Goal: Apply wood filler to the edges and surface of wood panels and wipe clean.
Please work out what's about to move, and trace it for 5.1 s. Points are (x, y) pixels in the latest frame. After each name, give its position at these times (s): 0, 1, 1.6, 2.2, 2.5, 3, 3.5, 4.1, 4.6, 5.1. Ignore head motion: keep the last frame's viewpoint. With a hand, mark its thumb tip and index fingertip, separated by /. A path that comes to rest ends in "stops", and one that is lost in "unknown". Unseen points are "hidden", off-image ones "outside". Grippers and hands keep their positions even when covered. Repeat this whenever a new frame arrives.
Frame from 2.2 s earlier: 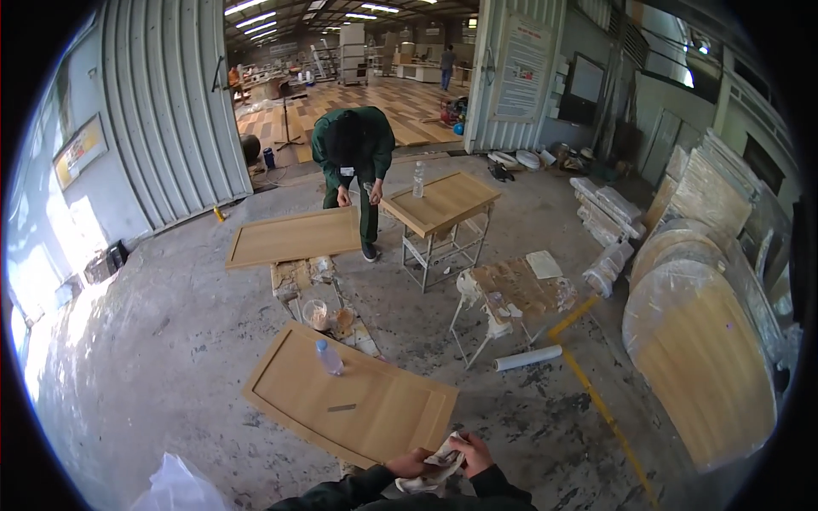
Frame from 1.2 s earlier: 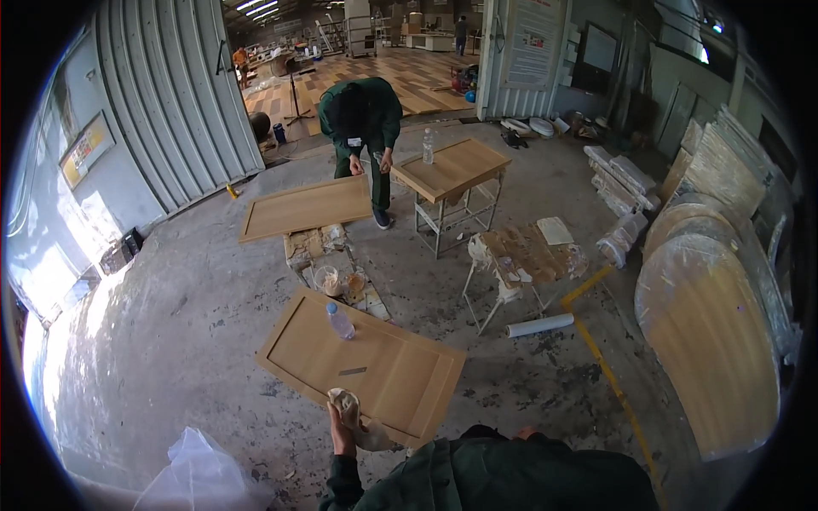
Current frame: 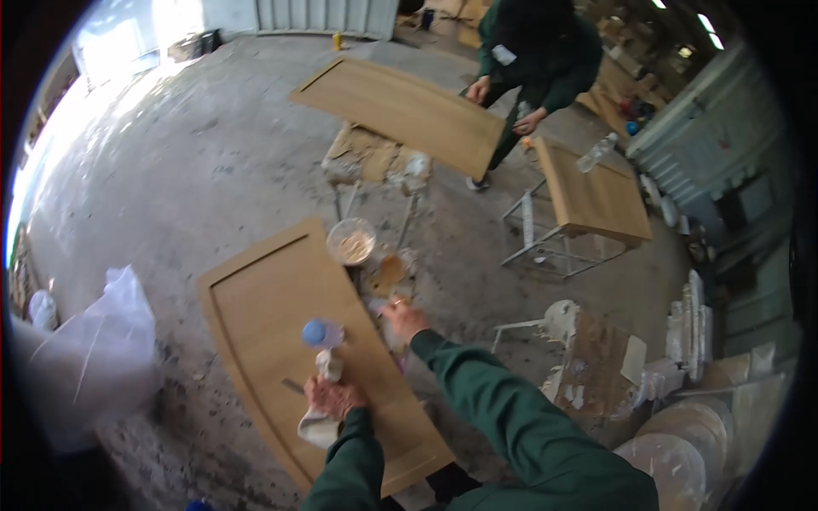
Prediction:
white cloth rag: (320, 419) (314, 424) (314, 428) (317, 437) (317, 437) (314, 425) (306, 419) (298, 341) (291, 411) (321, 452)
cotton swab: hidden (403, 295) (406, 260) (395, 261) (394, 260) (412, 259) (490, 430) (465, 466) (464, 457) (461, 447)
left hand: (337, 379)/(328, 374) (329, 382)/(312, 379) (332, 381)/(319, 381) (341, 397)/(314, 389) (340, 398)/(313, 390) (331, 382)/(314, 377) (324, 368)/(307, 373) (315, 352)/(286, 357) (327, 362)/(298, 358) (357, 400)/(328, 397)
right hand: (389, 316)/(385, 314) (406, 302)/(408, 296) (411, 254)/(412, 249) (393, 266)/(400, 260) (393, 265)/(400, 259) (422, 257)/(420, 258) (491, 439)/(497, 443) (465, 473)/(465, 468) (474, 458)/(472, 456) (461, 447)/(461, 447)

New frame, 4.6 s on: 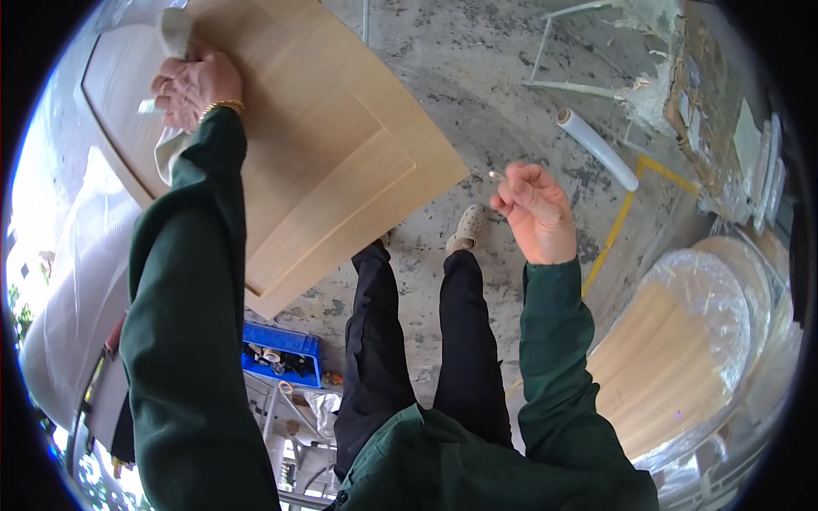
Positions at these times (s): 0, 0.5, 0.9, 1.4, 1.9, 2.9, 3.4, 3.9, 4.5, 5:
white cloth rag: (170, 148) (221, 199) (227, 203) (225, 200) stops
cotton swab: (501, 179) (493, 152) (496, 142) (495, 144) (496, 143) (499, 148) (500, 154) (501, 157) (505, 165) (482, 177)
left hand: (197, 40)/(166, 64) (251, 76)/(213, 95) (249, 82)/(221, 98) (251, 81)/(221, 95) (252, 81)/(222, 94) (250, 80)/(223, 95) (248, 80)/(218, 95) (249, 80)/(222, 96) (250, 81)/(223, 96) (258, 75)/(222, 95)
right hand: (524, 183)/(518, 179) (494, 150)/(494, 152) (492, 138)/(496, 139) (488, 142)/(492, 144) (492, 141)/(495, 144) (493, 147)/(497, 148) (494, 153)/(498, 153) (493, 157)/(496, 159) (496, 165)/(499, 167) (496, 179)/(495, 182)

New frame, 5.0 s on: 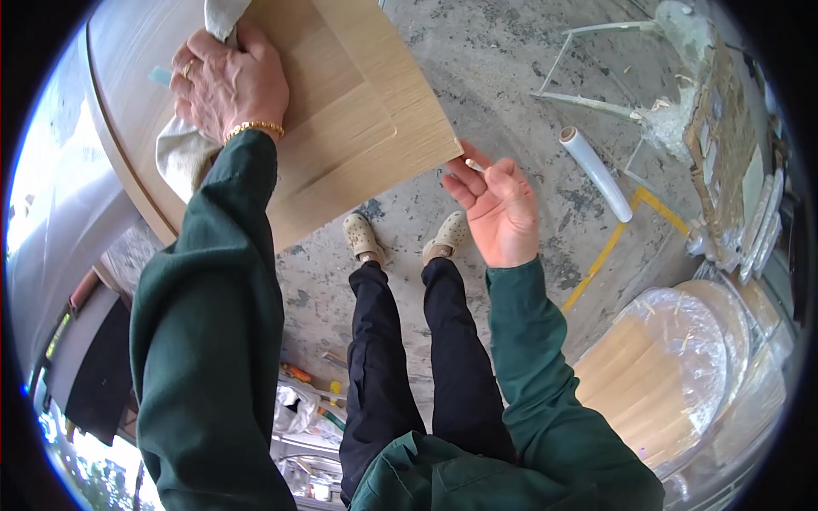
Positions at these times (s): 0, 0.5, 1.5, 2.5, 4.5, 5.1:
white cloth rag: (185, 151) (182, 145) (180, 139) (181, 141) (184, 141) (357, 80)
cotton swab: (478, 167) (468, 167) (444, 168) (430, 174) (402, 250) (500, 277)
left hand: (247, 20)/(207, 39) (250, 21)/(210, 39) (245, 20)/(206, 39) (250, 17)/(201, 39) (239, 17)/(207, 37) (376, 88)/(372, 59)
right hand: (494, 171)/(492, 175) (481, 176)/(479, 178) (459, 178)/(461, 183) (442, 186)/(444, 190) (414, 256)/(416, 258) (511, 281)/(511, 284)

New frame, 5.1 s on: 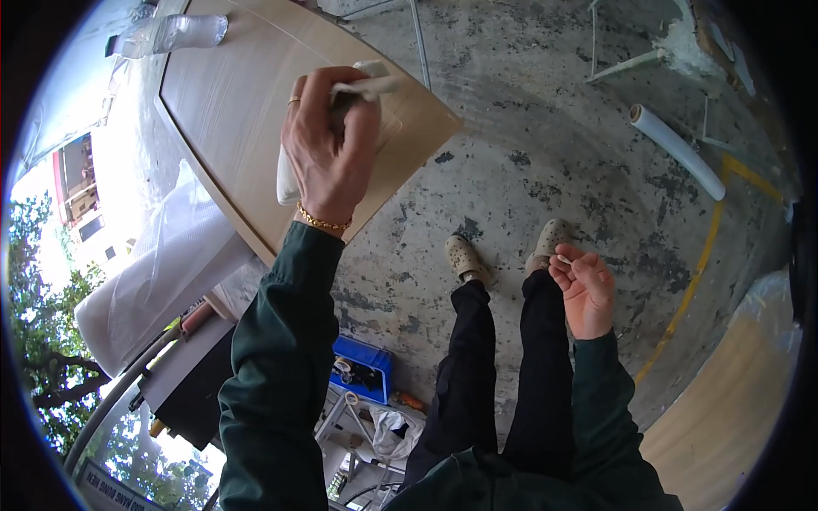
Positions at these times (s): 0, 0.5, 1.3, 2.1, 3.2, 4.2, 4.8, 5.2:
white cloth rag: (348, 97) (399, 103) (323, 119) (257, 185) (261, 180) stops
cotton swab: (566, 261) (591, 262) (585, 257) (524, 116) (514, 110) (475, 164) (403, 229) (426, 288)
left hand: (356, 97)/(358, 80) (421, 100)/(409, 77) (448, 121)/(449, 112) (307, 104)/(297, 103) (319, 106)/(309, 105) (319, 105)/(307, 106) (326, 106)/(309, 101) (318, 100)/(306, 98)
right hand: (579, 264)/(580, 267) (604, 265)/(604, 269) (599, 260)/(599, 263) (541, 129)/(532, 129) (507, 117)/(512, 122) (488, 126)/(474, 139) (406, 211)/(412, 212) (430, 264)/(424, 275)

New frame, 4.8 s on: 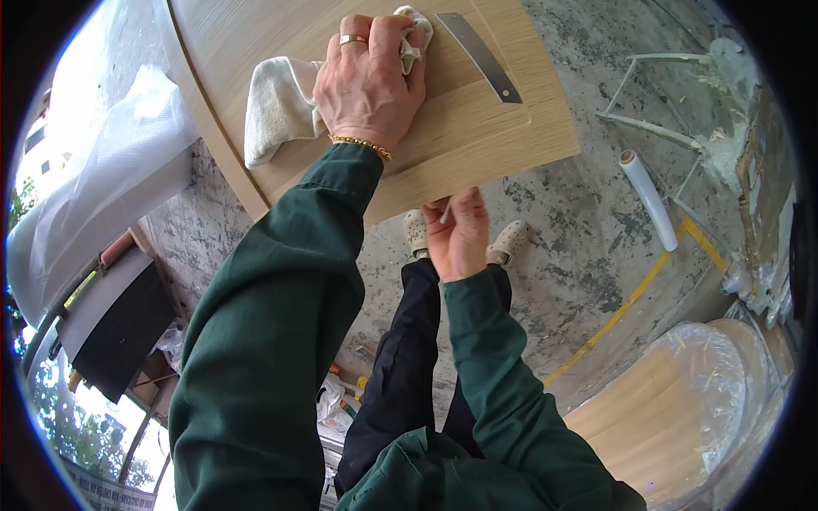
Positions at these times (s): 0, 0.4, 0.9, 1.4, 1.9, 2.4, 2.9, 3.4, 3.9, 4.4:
white cloth rag: (289, 102) (290, 99) (394, 335) (422, 378) (403, 374) (376, 366) (352, 350) (302, 279) (234, 227) (151, 150)
cotton swab: (446, 213) (433, 274) (481, 321) (436, 362) (425, 347) (413, 325) (388, 284) (350, 120) outside (157, 6)
left hand: (418, 43)/(403, 29) (429, 34)/(412, 23) (433, 354)/(435, 344) (423, 374)/(428, 378) (395, 366)/(404, 371) (366, 352)/(375, 361) (340, 326)/(349, 338) (283, 251)/(292, 263) (223, 203)/(230, 216) (154, 141)/(157, 139)
right hand: (459, 196)/(458, 197) (445, 251)/(432, 260) (459, 368)/(477, 337) (428, 379)/(435, 378) (421, 362)/(423, 359) (412, 340)/(410, 342) (394, 286)/(389, 302) (347, 120)/(351, 143) outside/(256, 10) (153, 13)/outside

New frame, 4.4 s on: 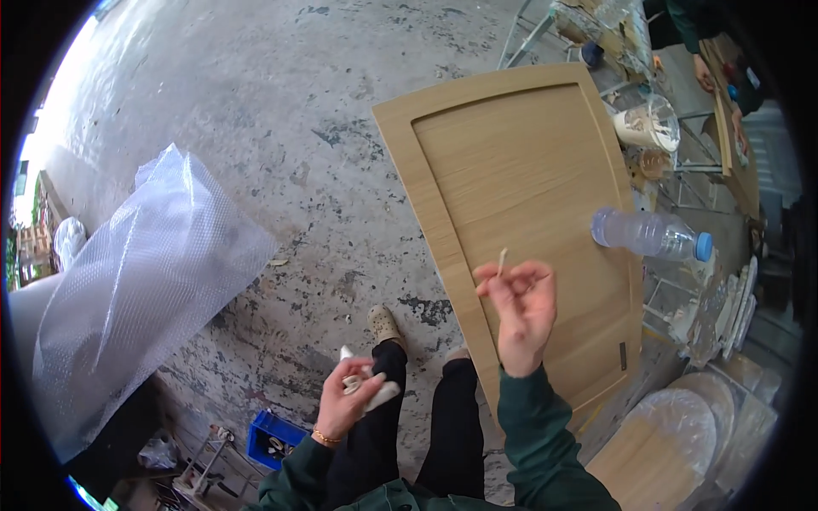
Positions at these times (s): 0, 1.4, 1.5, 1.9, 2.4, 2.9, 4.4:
white cloth rag: (369, 386) (503, 390) (499, 384) (442, 328) (340, 261) (333, 254) (337, 266)
cotton swab: (500, 268) (497, 354) (491, 347) (428, 294) (313, 218) (312, 212) (314, 221)
flat metal scraper blade: (622, 356) (613, 352) (610, 352) (573, 338) (513, 259) (508, 264) (474, 107)
left hand: (378, 378)/(372, 372) (507, 371)/(503, 375) (501, 363)/(498, 368) (435, 311)/(431, 319) (318, 231)/(318, 240) (317, 227)/(316, 235) (317, 233)/(319, 241)
right hand: (499, 281)/(506, 261) (613, 356)/(616, 353) (610, 356)/(613, 352) (574, 335)/(578, 331) (510, 266)/(524, 242) (504, 267)/(511, 255) (439, 113)/(430, 115)

